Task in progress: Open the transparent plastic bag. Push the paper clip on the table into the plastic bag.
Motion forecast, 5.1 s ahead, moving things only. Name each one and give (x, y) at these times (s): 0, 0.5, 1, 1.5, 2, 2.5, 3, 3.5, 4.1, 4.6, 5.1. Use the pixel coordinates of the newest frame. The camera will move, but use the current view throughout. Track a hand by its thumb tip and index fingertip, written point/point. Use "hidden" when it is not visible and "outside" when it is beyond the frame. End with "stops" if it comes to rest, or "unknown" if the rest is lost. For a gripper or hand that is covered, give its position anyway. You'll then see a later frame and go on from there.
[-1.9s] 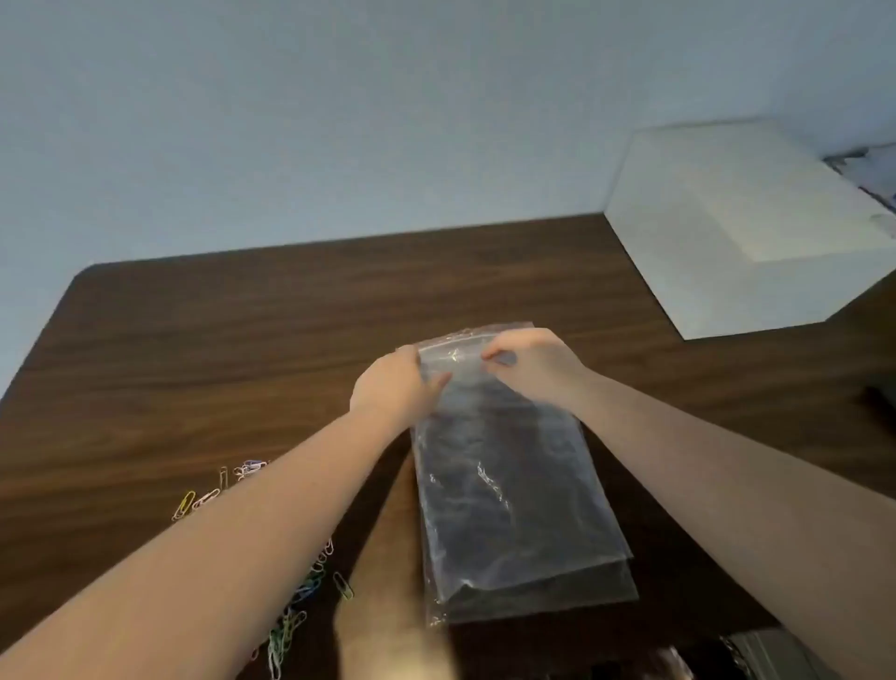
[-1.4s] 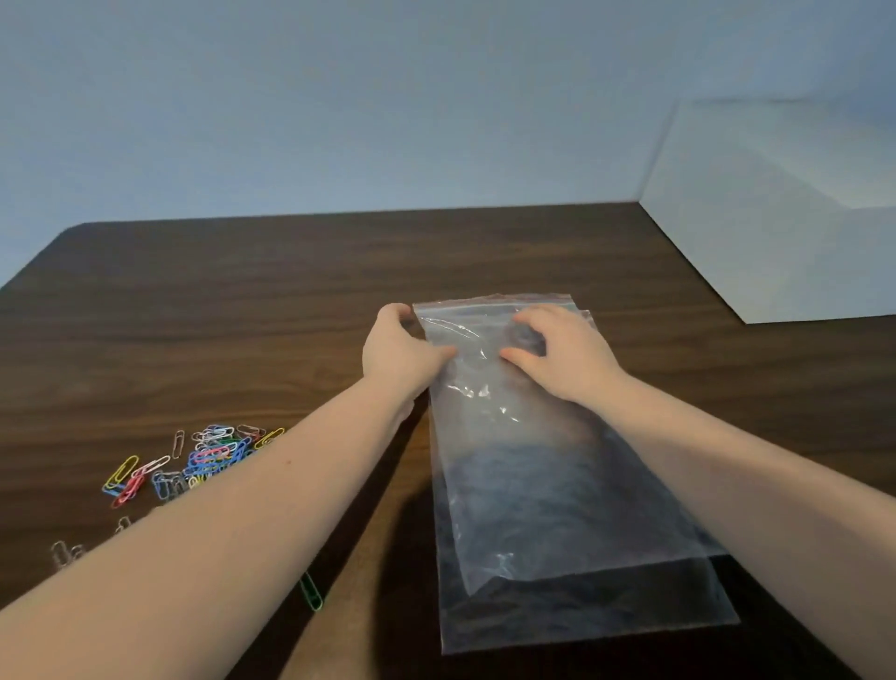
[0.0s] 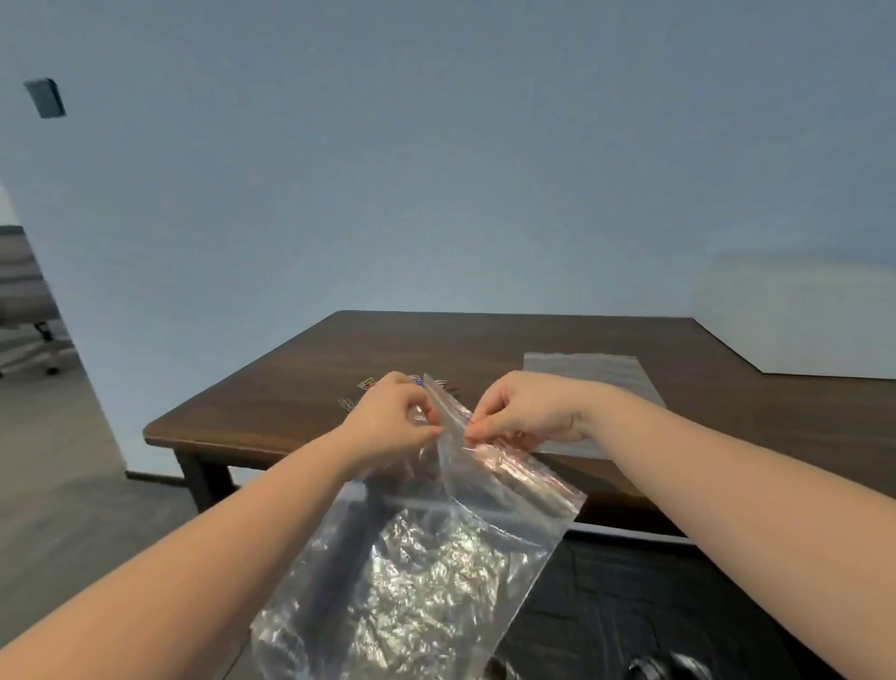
transparent zip plastic bag: (417, 554) (357, 571) (348, 630) (350, 605) (340, 599) (334, 613) (360, 588) (363, 575) (378, 559) (380, 553) (356, 570)
pile of colorful paper clips: (406, 381) (406, 381) (406, 381) (406, 381) (406, 381) (406, 381) (406, 381) (406, 381) (392, 408) (387, 411) (378, 420)
left hand: (439, 425)/(433, 427) (370, 471)/(367, 496) (333, 526)/(340, 554) (347, 530)/(354, 539) (297, 531)/(295, 550) (268, 563)/(278, 576) (303, 568)/(332, 503) (327, 559)/(329, 521) (339, 540)/(343, 507) (350, 533)/(342, 489) (346, 526)/(326, 478)
right hand: (468, 437)/(469, 448) (359, 505)/(362, 509) (322, 552)/(337, 564) (342, 550)/(339, 549) (365, 538)/(364, 546) (415, 543)/(391, 575) (430, 555)/(390, 514) (399, 506)/(410, 500) (426, 361)/(422, 393) (410, 358)/(385, 401) (383, 375)/(362, 422)

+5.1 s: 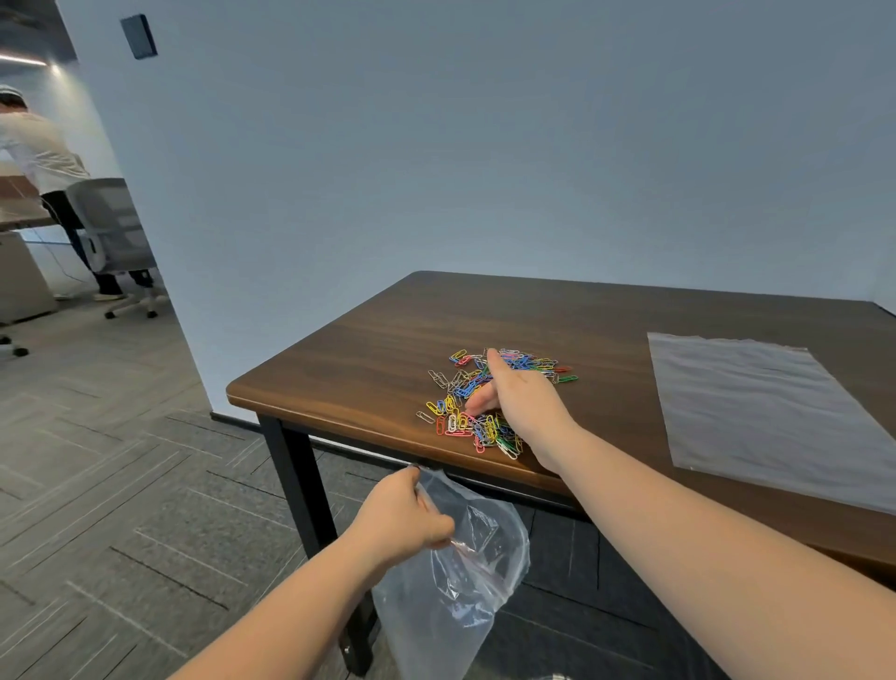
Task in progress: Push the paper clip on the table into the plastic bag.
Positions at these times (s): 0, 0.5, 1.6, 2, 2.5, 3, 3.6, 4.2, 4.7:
transparent zip plastic bag: (452, 578) (463, 571) (460, 570) (459, 558) (432, 549) (448, 575) (443, 547) (451, 533) (449, 534)
pile of colorful paper clips: (476, 401) (479, 404) (479, 384) (463, 388) (462, 389) (481, 381) (481, 381) (463, 391) (458, 403)
left hand: (443, 526)/(415, 462) (446, 528)/(417, 461) (445, 525)/(419, 452) (427, 517)/(411, 448) (407, 516)/(408, 448) (413, 514)/(443, 499) (403, 534)/(417, 479) (402, 515)/(419, 470) (406, 500)/(407, 486)
right hand: (493, 351)/(464, 405) (488, 361)/(456, 420) (489, 380)/(443, 429) (508, 330)/(479, 367) (463, 327)/(442, 360) (455, 562)/(475, 579) (490, 518)/(493, 521) (463, 318)/(442, 352) (436, 344)/(414, 395)

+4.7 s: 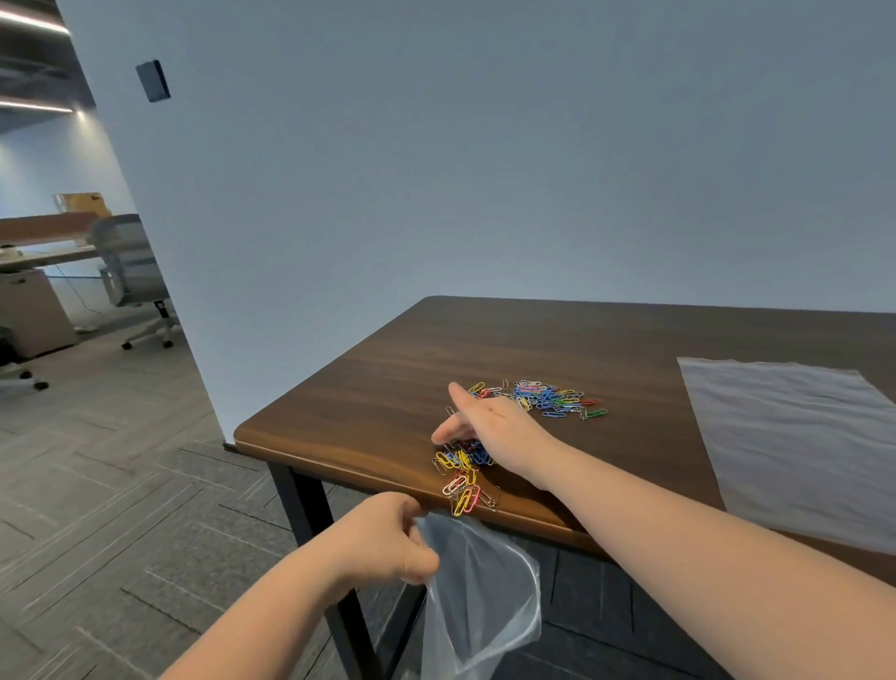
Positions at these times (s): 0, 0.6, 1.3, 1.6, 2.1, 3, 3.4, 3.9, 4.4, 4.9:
transparent zip plastic bag: (476, 600) (471, 608) (474, 580) (472, 568) (466, 566) (469, 564) (474, 583) (486, 603) (476, 614) (475, 591)
pile of colorful paper clips: (479, 446) (521, 403) (509, 396) (504, 396) (454, 417) (516, 439) (509, 445) (482, 467) (466, 450) (471, 448)
left hand: (427, 560)/(427, 545) (425, 564)/(433, 550) (424, 556)/(455, 527) (428, 553)/(441, 534) (430, 547)/(449, 531) (430, 553)/(456, 519) (429, 561)/(450, 532) (439, 561)/(448, 542) (441, 557)/(459, 531) (435, 558)/(448, 532)
right hand: (454, 383)/(431, 438) (444, 424)/(414, 493) (540, 322)/(524, 360) (524, 334)/(528, 381) (447, 353)/(446, 391) (544, 338)/(535, 364) (529, 372)/(502, 411) (504, 395)/(468, 440) (488, 433)/(444, 475) (525, 360)/(495, 395)

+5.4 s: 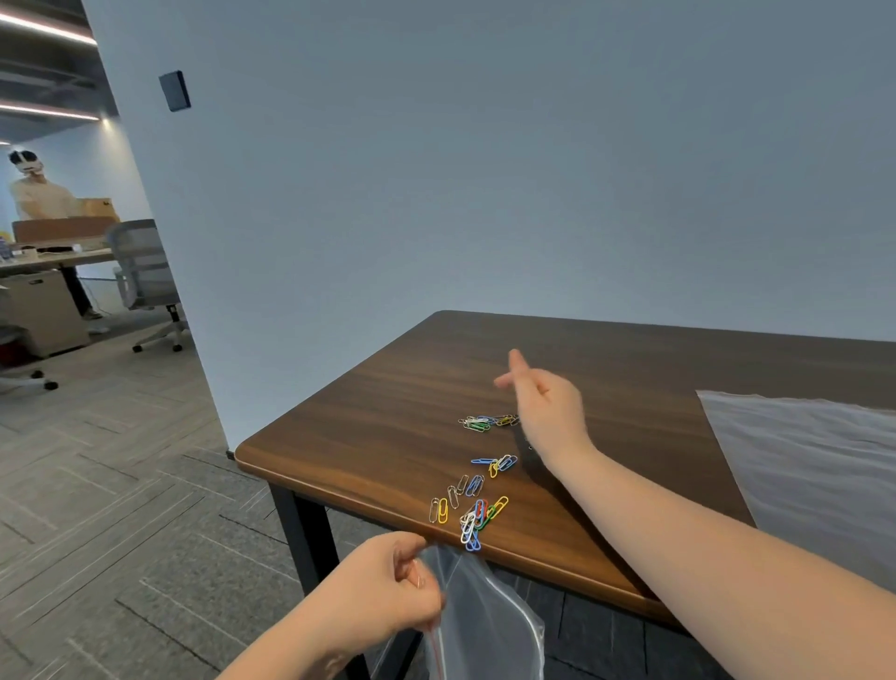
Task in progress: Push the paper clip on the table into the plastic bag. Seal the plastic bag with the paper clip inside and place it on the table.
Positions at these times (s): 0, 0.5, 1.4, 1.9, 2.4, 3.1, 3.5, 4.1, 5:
transparent zip plastic bag: (483, 620) (479, 616) (478, 654) (478, 660) (473, 652) (474, 665) outside outside outside
pile of colorful paper clips: (479, 484) (479, 484) (471, 523) (467, 634) outside outside outside outside outside
left hand: (433, 600)/(469, 553) (430, 600)/(466, 551) (438, 602)/(459, 555) (439, 604)/(459, 553) (439, 608)/(457, 563) (433, 609)/(451, 557) (392, 634)/(386, 552) (397, 654)/(396, 670) (415, 583)/(367, 600)
right hand: (518, 353)/(492, 384) (459, 370)/(444, 423) (458, 426)/(431, 495) (461, 462)/(421, 509) (416, 433)/(391, 482) (449, 476)/(429, 543) (457, 643)/(441, 644) outside outside/(527, 644)

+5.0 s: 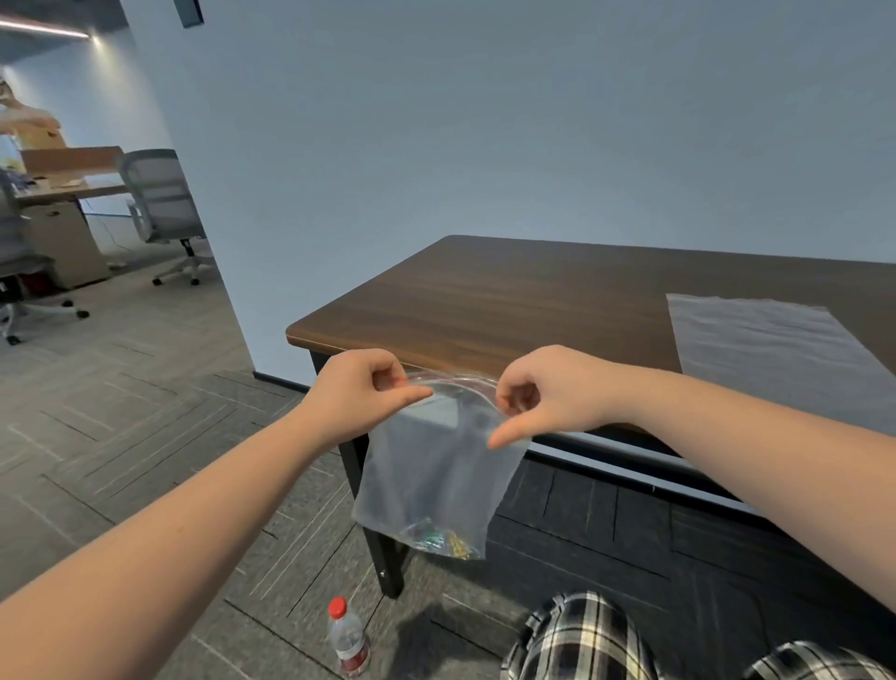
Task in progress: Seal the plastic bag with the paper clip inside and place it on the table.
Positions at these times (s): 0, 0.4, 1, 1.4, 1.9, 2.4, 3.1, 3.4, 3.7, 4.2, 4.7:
transparent zip plastic bag: (437, 467) (493, 463) (505, 454) (571, 451) (536, 456) (526, 455) (540, 432) (532, 435) (526, 435) (538, 402) (453, 378)
pile of colorful paper clips: (437, 540) (505, 545) (459, 515) (562, 524) (504, 532) (501, 530) (526, 513) (528, 529) (525, 536) (530, 495) (428, 473)
left hand: (431, 389)/(399, 396) (416, 384)/(416, 380) (502, 353)/(498, 351) (501, 349)/(504, 353) (512, 347)/(511, 357) (500, 344)/(500, 357) (495, 317)/(491, 339) (477, 305)/(475, 327) (462, 295)/(460, 319) (478, 272)/(477, 294) (432, 236)/(425, 261)
right hand: (485, 434)/(506, 422) (558, 392)/(561, 379) (501, 359)/(503, 357) (513, 344)/(514, 349) (504, 354)/(501, 357) (499, 347)/(501, 362) (555, 335)/(554, 354) (586, 333)/(581, 351) (611, 338)/(603, 355) (649, 334)/(677, 357) (599, 348)/(599, 303)

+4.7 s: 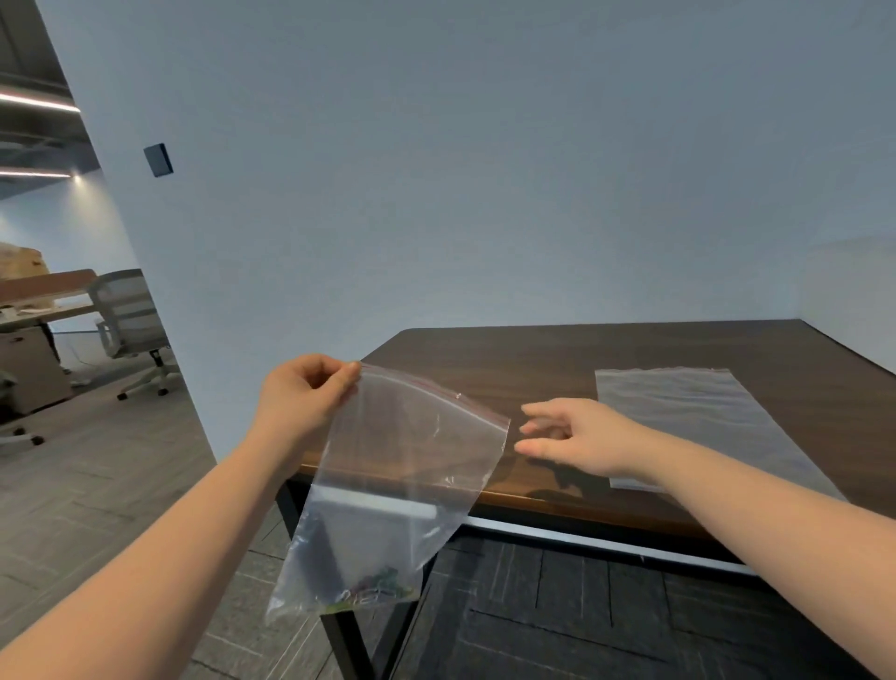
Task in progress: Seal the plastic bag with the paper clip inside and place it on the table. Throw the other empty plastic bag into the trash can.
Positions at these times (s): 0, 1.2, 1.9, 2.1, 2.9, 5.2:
transparent zip plastic bag: (388, 488) (474, 402) (504, 355) (501, 375) (502, 397) hidden
transparent zip plastic bag: (700, 421) (700, 421) (700, 421) (700, 421) (686, 432) outside
pile of colorful paper clips: (367, 592) (488, 470) (507, 408) (503, 427) (500, 434) hidden
left hand: (357, 361)/(355, 381) (424, 359)/(428, 373) (457, 320)/(465, 334) (459, 354)/(455, 360) (473, 344)/(457, 350) outside
right hand: (515, 444)/(517, 398) (520, 325)/(514, 334) (552, 304)/(548, 307) (548, 353)/(545, 353) (621, 362)/(634, 363) outside

